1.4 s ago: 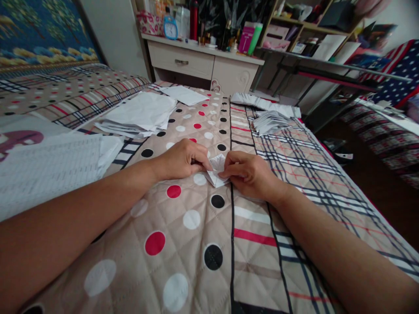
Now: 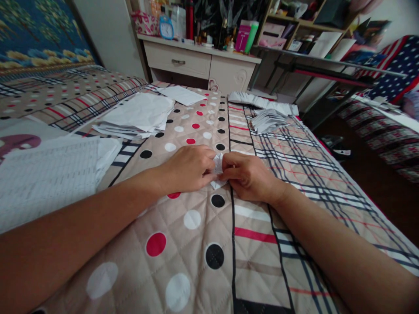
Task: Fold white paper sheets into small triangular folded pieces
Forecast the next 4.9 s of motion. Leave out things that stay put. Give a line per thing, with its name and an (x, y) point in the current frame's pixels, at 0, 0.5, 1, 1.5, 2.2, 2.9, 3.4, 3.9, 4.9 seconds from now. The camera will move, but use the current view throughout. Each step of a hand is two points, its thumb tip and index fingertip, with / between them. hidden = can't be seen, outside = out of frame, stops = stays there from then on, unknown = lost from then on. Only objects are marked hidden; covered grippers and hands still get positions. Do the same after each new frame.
small folded white paper: (218, 171) (223, 174) (224, 173) (224, 173) (223, 172) (216, 169) (218, 161) (216, 151) (221, 159)
left hand: (213, 174)/(204, 176) (216, 176)/(225, 175) (214, 173)/(228, 178) (213, 173)/(228, 180) (215, 176)/(223, 178) (210, 170)/(200, 166) (208, 155)/(196, 165) (218, 164)/(211, 140) (213, 160)/(218, 154)
right hand: (232, 178)/(222, 185) (235, 177)/(236, 177) (235, 178)/(240, 179) (240, 178)/(241, 180) (227, 175)/(237, 175) (225, 173)/(234, 170) (224, 166)/(227, 167) (222, 157)/(230, 162) (223, 161)/(227, 158)

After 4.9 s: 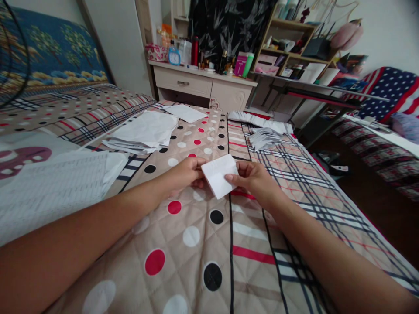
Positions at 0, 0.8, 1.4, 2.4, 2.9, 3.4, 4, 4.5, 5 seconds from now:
small folded white paper: (220, 175) (220, 185) (220, 194) (219, 197) (219, 198) (218, 199) (220, 186) (221, 176) (221, 179)
left hand: (213, 176)/(218, 171) (214, 185)/(216, 179) (210, 184)/(214, 189) (212, 185)/(213, 193) (211, 187)/(210, 194) (217, 194)/(211, 195) (218, 190)/(210, 183) (219, 180)/(207, 178) (218, 183)/(205, 179)
right hand: (222, 178)/(226, 175) (223, 186)/(225, 183) (235, 189)/(225, 196) (231, 191)/(222, 199) (231, 194)/(223, 203) (223, 201)/(225, 203) (221, 191)/(230, 186) (227, 179)/(225, 177) (227, 181)/(230, 172)

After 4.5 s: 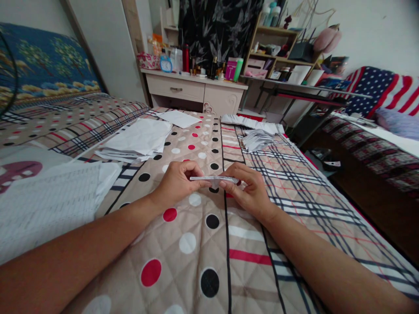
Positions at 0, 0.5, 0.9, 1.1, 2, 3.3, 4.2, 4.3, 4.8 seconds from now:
left hand: (213, 184)/(201, 182) (212, 187)/(200, 184) (210, 184)/(196, 182) (210, 186)/(197, 183) (214, 186)/(200, 185) (214, 186)/(199, 183) (214, 182)/(213, 183) (211, 179)/(213, 182) (218, 184)/(213, 187)
right hand: (220, 183)/(218, 181) (220, 184)/(223, 175) (227, 182)/(220, 171) (227, 182)/(220, 171) (230, 173)/(224, 175) (225, 177)/(225, 174) (220, 180)/(220, 185) (220, 180)/(221, 184) (217, 179)/(218, 185)

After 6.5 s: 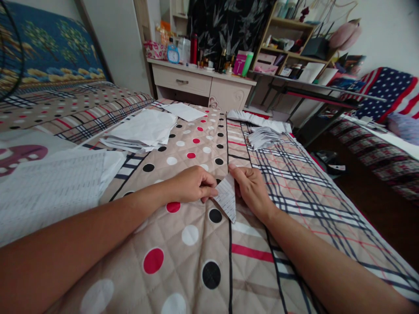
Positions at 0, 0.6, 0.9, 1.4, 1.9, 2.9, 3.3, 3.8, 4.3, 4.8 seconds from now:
small folded white paper: (227, 196) (224, 175) (224, 176) (223, 177) (227, 172) (223, 174) (215, 170) (215, 182) (216, 170) (211, 180)
left hand: (216, 194)/(207, 201) (216, 178)/(207, 187) (216, 179)/(207, 187) (218, 180)/(219, 168) (220, 187)/(219, 175) (222, 186)/(214, 187) (222, 181)/(217, 164) (223, 174)/(221, 169) (224, 173)/(223, 165) (219, 177)/(217, 177)
right hand: (228, 163)/(240, 187) (228, 166)/(226, 178) (226, 168)/(221, 176) (220, 176)/(222, 181) (226, 172)/(231, 182) (228, 178)/(237, 188) (220, 174)/(221, 172) (218, 175)/(222, 182) (222, 172)/(223, 176) (222, 174)/(223, 182)

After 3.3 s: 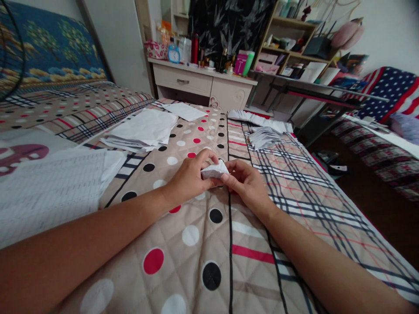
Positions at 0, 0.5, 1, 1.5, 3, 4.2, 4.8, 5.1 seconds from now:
small folded white paper: (215, 170) (216, 182) (217, 170) (212, 180) (213, 176) (217, 164) (227, 168) (226, 174)
left hand: (223, 181)/(218, 164) (224, 174)/(222, 169) (225, 173)/(224, 165) (220, 177)/(218, 177) (228, 173)/(215, 175) (225, 168)/(211, 178) (217, 172)/(205, 178) (219, 175)/(208, 180)
right hand: (221, 174)/(222, 172) (219, 175)/(223, 182) (223, 172)/(224, 176) (222, 174)/(224, 182) (216, 190)/(221, 200) (216, 178)/(224, 191) (223, 172)/(226, 161) (227, 174)/(226, 172)

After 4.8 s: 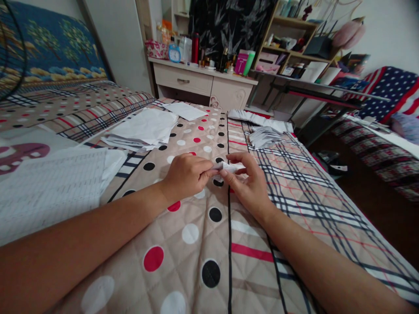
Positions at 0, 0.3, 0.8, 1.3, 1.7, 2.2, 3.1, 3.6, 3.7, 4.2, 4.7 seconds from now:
small folded white paper: (227, 167) (226, 173) (218, 175) (217, 175) (220, 174) (221, 176) (217, 171) (217, 170) (218, 170) (214, 172) (213, 174)
left hand: (217, 171)/(205, 177) (219, 174)/(208, 179) (220, 171)/(221, 170) (216, 171)/(219, 170) (209, 165)/(211, 164) (209, 170)/(223, 166) (213, 181)/(211, 165) (214, 180)/(213, 175) (214, 177)/(211, 175) (219, 159)/(215, 160) (213, 171)/(216, 168)
right hand: (222, 171)/(226, 160) (227, 173)/(226, 171) (225, 176)/(221, 175) (225, 174)/(223, 174) (229, 168)/(225, 168) (230, 167)/(225, 165) (221, 182)/(225, 181) (222, 178)/(218, 176) (221, 176)/(219, 178) (219, 179)/(220, 182) (218, 179)/(219, 180)

